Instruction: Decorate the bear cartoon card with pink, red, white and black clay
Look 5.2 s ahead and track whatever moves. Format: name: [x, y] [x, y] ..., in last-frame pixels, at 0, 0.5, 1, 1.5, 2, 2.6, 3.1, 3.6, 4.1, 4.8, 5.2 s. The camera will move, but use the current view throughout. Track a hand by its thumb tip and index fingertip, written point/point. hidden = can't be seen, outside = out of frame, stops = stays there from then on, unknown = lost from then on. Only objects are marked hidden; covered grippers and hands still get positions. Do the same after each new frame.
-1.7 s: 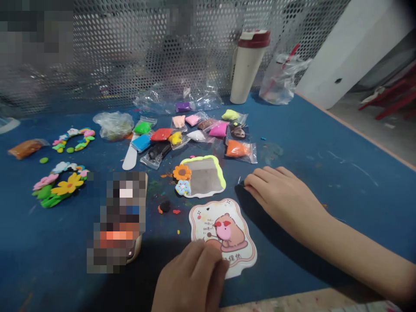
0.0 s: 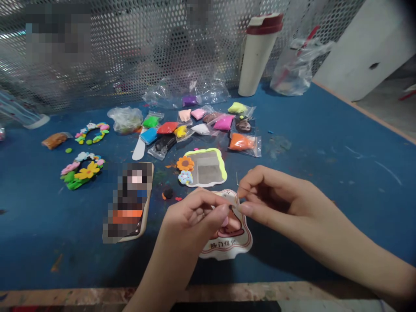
thin metal rod with bent tip: [239, 181] [240, 188] [247, 192] hidden hidden [245, 196] [259, 185] [273, 175] [281, 169] [269, 173] [261, 170]
tiny black clay piece: [230, 206] [239, 214] [235, 216] hidden hidden [238, 220] hidden hidden hidden hidden hidden
left hand: [226, 204]/[231, 212] [246, 222]/[238, 226] [238, 210]/[231, 221] [239, 213]/[233, 219] [235, 213]/[230, 222] [236, 211]/[238, 217] [200, 205]/[206, 209] [201, 205]/[209, 198] [178, 195]/[189, 178] [129, 184]/[118, 153] [118, 191]/[111, 158]
right hand: [235, 200]/[242, 205] [235, 213]/[245, 213] [242, 202]/[241, 207] [241, 204]/[236, 212] [239, 208]/[234, 216] [234, 217]/[222, 210] [253, 195]/[248, 198] [261, 193]/[257, 201] [264, 190]/[261, 199] [265, 187]/[255, 190] [264, 182]/[255, 189]

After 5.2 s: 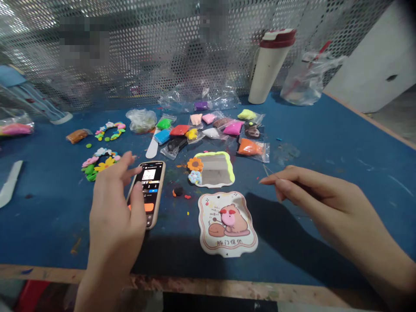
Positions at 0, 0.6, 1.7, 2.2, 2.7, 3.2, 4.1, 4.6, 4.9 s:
thin metal rod with bent tip: [270, 172] [267, 173] hidden [260, 204] [244, 198] [242, 194] stops
left hand: [139, 183]/[136, 153] [224, 248]/[229, 247] [235, 225]/[234, 246] [216, 206]/[217, 226] [218, 196]/[238, 214] [219, 193]/[240, 199] [223, 192]/[241, 199] [224, 191]/[242, 200] [225, 192]/[243, 202]
right hand: [273, 184]/[264, 191] [270, 184]/[263, 190] [276, 187]/[262, 180] [263, 203]/[254, 202] [259, 201]/[247, 202] [251, 195]/[241, 199] [256, 200]/[240, 198] [257, 196]/[241, 196] [258, 196]/[241, 194]

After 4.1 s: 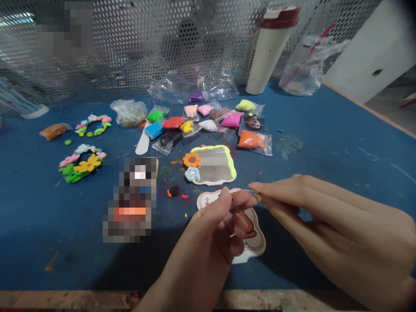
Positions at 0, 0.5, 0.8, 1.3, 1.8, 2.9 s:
thin metal rod with bent tip: [252, 192] [250, 190] [250, 190] [251, 191] [250, 193] [242, 205]
left hand: [227, 191]/[250, 198] [229, 190]/[252, 200] [230, 191]/[254, 202] [229, 190]/[252, 203] [229, 191]/[253, 203] [239, 256]/[235, 281]
right hand: [269, 199]/[250, 198] [270, 195]/[250, 195] [270, 195]/[250, 192] [277, 197]/[252, 195] [277, 198]/[253, 195] [253, 207]/[244, 210]

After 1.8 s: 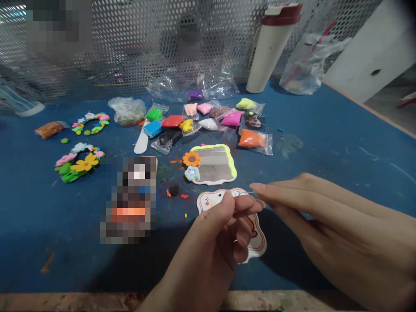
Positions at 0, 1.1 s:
thin metal rod with bent tip: [252, 193] [243, 205]
left hand: [230, 192]/[255, 204] [240, 257]/[236, 283]
right hand: [280, 199]/[255, 196] [254, 207]/[245, 211]

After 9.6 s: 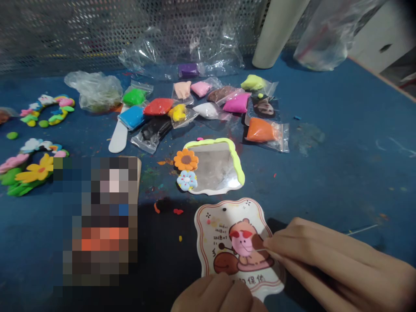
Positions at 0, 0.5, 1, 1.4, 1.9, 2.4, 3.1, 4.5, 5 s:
thin metal rod with bent tip: [312, 242] [330, 226] [350, 208] [357, 225] [357, 219] [358, 220] [403, 241] stops
tiny red clay piece: hidden hidden hidden hidden hidden hidden hidden [305, 293] [302, 305]

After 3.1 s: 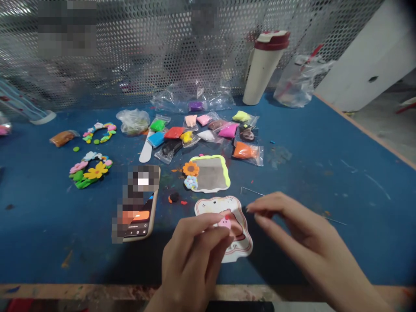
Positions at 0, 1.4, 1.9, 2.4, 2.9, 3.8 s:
tiny red clay piece: hidden [240, 224] [238, 228] [243, 232] [244, 239] hidden
left hand: [219, 234]/[227, 231] [222, 260]/[230, 256] [224, 263]/[230, 255] [226, 262]/[233, 258] [226, 261]/[232, 260] [209, 267]/[227, 255]
right hand: [256, 217]/[249, 214] [240, 224]/[237, 228] [243, 229]/[239, 230] [245, 233]/[240, 235] [247, 237]/[241, 242] [232, 257]/[222, 257]

